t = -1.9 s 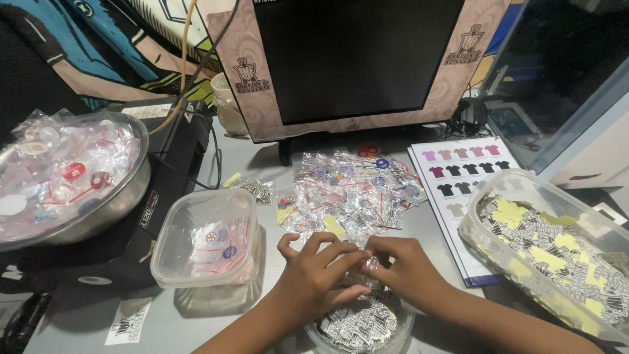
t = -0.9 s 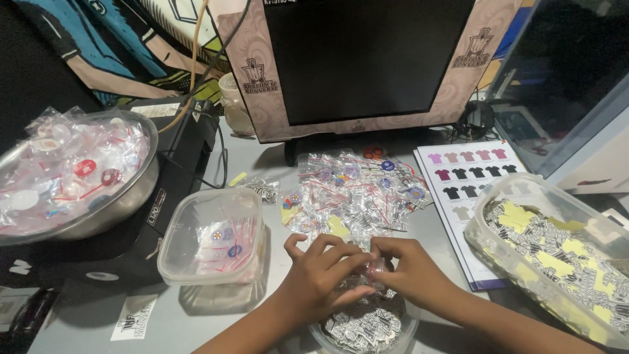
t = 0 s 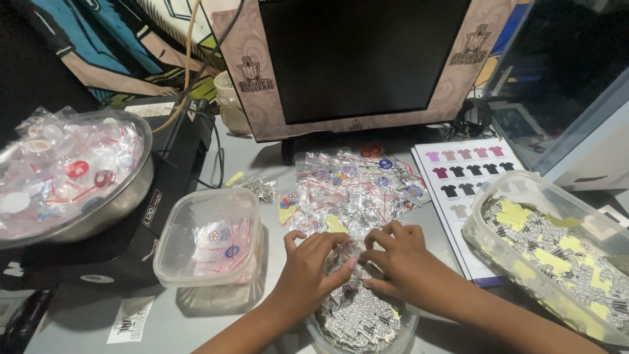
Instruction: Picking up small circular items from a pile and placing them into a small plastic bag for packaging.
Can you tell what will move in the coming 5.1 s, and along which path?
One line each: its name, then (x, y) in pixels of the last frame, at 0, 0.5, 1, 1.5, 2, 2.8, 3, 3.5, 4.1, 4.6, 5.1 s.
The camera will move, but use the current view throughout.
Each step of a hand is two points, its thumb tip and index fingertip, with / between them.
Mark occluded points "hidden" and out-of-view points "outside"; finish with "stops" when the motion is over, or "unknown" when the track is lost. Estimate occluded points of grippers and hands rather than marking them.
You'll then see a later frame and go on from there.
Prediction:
small clear zip bag: (345, 254) (358, 247) (355, 250) (355, 258) (356, 257) (358, 264) (358, 266) (356, 263) (351, 261) stops
black-and-white logo sticker with yellow backing: hidden (368, 246) (369, 241) (371, 248) (371, 249) (372, 252) (372, 255) (373, 253) (372, 254) (374, 259) (373, 262)
left hand: (355, 263)/(349, 247) (360, 266)/(351, 240) (364, 273)/(351, 240) (366, 278)/(356, 245) (368, 279)/(357, 245) (370, 282)/(362, 252) (373, 283)/(365, 251) (360, 275)/(369, 248) (357, 275)/(366, 248) (359, 263)/(341, 267) (348, 275)/(350, 263)
right hand: (364, 284)/(361, 262) (375, 245)/(371, 231) (368, 249)/(358, 223) (368, 251)/(376, 248) (368, 256)/(372, 249) (358, 260)/(359, 268) (363, 260)/(369, 268) (361, 253)/(363, 263) (359, 257)/(368, 269) (359, 261)/(356, 268) (362, 266)/(363, 264)

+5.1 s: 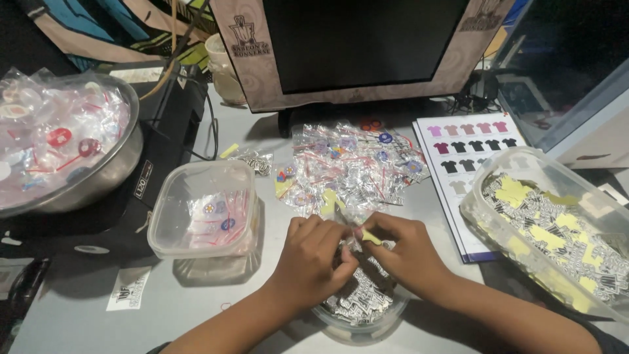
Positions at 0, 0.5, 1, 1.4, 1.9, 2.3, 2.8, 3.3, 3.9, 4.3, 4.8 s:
black-and-white logo sticker with yellow backing: (370, 237) (366, 225) (370, 221) (367, 226) (369, 231) hidden hidden hidden hidden hidden hidden
left hand: (344, 249)/(347, 238) (356, 247)/(356, 213) (361, 252)/(355, 215) (369, 256)/(358, 227) (370, 259)/(367, 225) (354, 243)/(366, 218) (354, 239)/(356, 218) (354, 237)/(354, 227) (350, 236)/(350, 228) stops
right hand: (359, 241)/(360, 239) (359, 227)/(358, 228) (359, 228)/(366, 234) (357, 235)/(352, 227) (354, 236)/(369, 243) (362, 233)/(379, 237) (360, 235)/(368, 235) (363, 245)/(375, 242) (363, 240)/(365, 242) stops

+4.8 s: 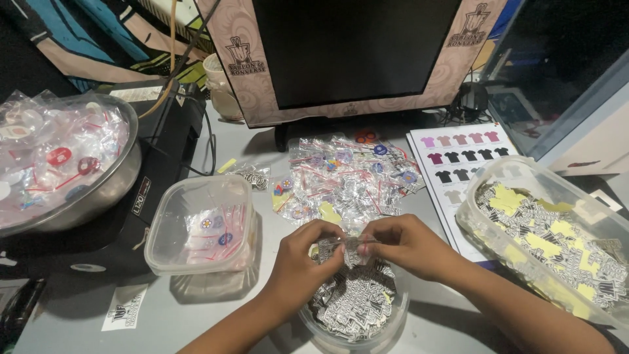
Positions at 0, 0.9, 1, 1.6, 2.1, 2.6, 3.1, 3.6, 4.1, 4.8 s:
small clear zip bag: (349, 250) (353, 247) (354, 252) (355, 253) (345, 241) (343, 234) (340, 233) (343, 230) (349, 239) (350, 243)
black-and-white logo sticker with yellow backing: hidden hidden hidden hidden hidden hidden hidden (365, 257) (374, 227) (373, 236)
left hand: (341, 248)/(344, 240) (351, 249)/(351, 239) (355, 252)/(355, 242) (353, 251)/(353, 239) (346, 250)/(344, 209) (349, 252)/(339, 226) (347, 250)/(338, 222) (348, 250)/(337, 222) (358, 259)/(345, 228) (355, 251)/(349, 230)
right hand: (357, 251)/(360, 256) (359, 250)/(369, 250) (357, 253)/(370, 251) (359, 253)/(364, 251) (365, 243)/(354, 230) (354, 267)/(354, 256) (357, 273)/(361, 273) (362, 266)/(365, 269) (367, 232)/(372, 217) (359, 241)/(370, 245)

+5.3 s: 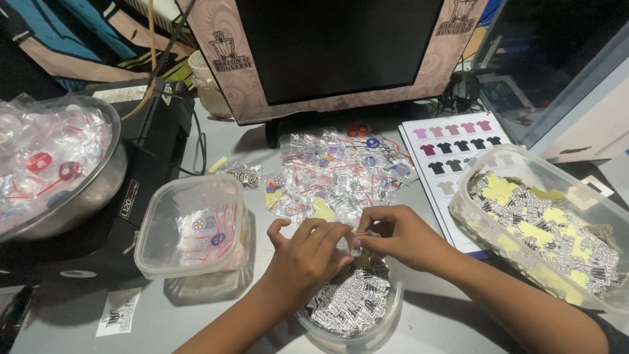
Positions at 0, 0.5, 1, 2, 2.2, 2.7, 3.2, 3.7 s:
black-and-white logo sticker with yellow backing: (364, 235) (364, 230) (360, 233) (350, 233) (351, 238) (346, 234) (354, 244) (345, 231)
left hand: (352, 250)/(345, 234) (358, 260)/(348, 226) (340, 244)/(340, 229) (336, 242)/(329, 206) (341, 246)/(335, 209) (341, 246)/(334, 215) (348, 256)/(345, 234) (336, 235)/(332, 215)
right hand: (351, 242)/(360, 245) (347, 240)/(353, 241) (350, 242)/(367, 237) (355, 233)/(360, 232) (351, 246)/(367, 241) (357, 238)/(359, 240) (358, 255)/(364, 251) (356, 233)/(352, 227)

